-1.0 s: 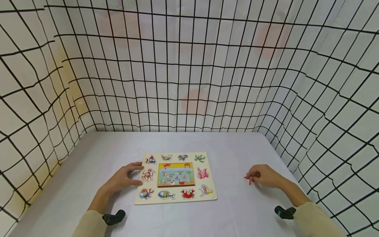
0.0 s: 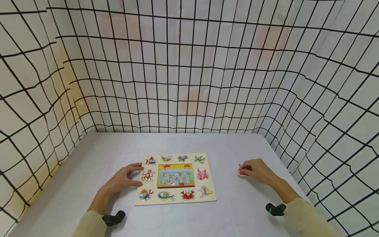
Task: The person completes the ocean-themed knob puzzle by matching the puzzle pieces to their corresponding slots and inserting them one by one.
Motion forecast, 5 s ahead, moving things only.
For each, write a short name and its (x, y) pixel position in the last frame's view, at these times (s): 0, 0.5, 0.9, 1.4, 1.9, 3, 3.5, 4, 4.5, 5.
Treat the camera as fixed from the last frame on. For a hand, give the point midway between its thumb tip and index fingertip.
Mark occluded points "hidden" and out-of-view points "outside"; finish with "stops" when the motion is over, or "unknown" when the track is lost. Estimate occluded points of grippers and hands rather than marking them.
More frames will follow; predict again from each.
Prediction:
pink sea creature puzzle piece: (241, 171) (235, 168) (224, 168) (211, 170) (202, 173) stops
right hand: (243, 171) (236, 168) (225, 169) (212, 171) (204, 174) (202, 175) (207, 173) (216, 169) (224, 168) (236, 167)

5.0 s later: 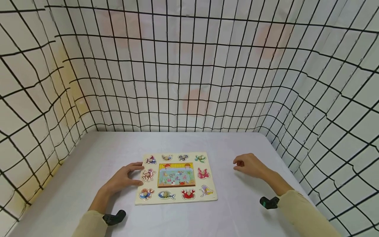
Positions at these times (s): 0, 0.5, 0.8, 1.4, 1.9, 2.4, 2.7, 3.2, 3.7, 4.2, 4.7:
yellow and purple sea creature puzzle piece: hidden hidden (259, 173) (259, 172) (256, 172) (250, 171) (246, 170) (234, 171) (219, 179) (207, 188) (205, 191)
right hand: (237, 166) (251, 167) (257, 170) (261, 172) (258, 171) (253, 169) (249, 170) (237, 172) (221, 179) (211, 187) (208, 191)

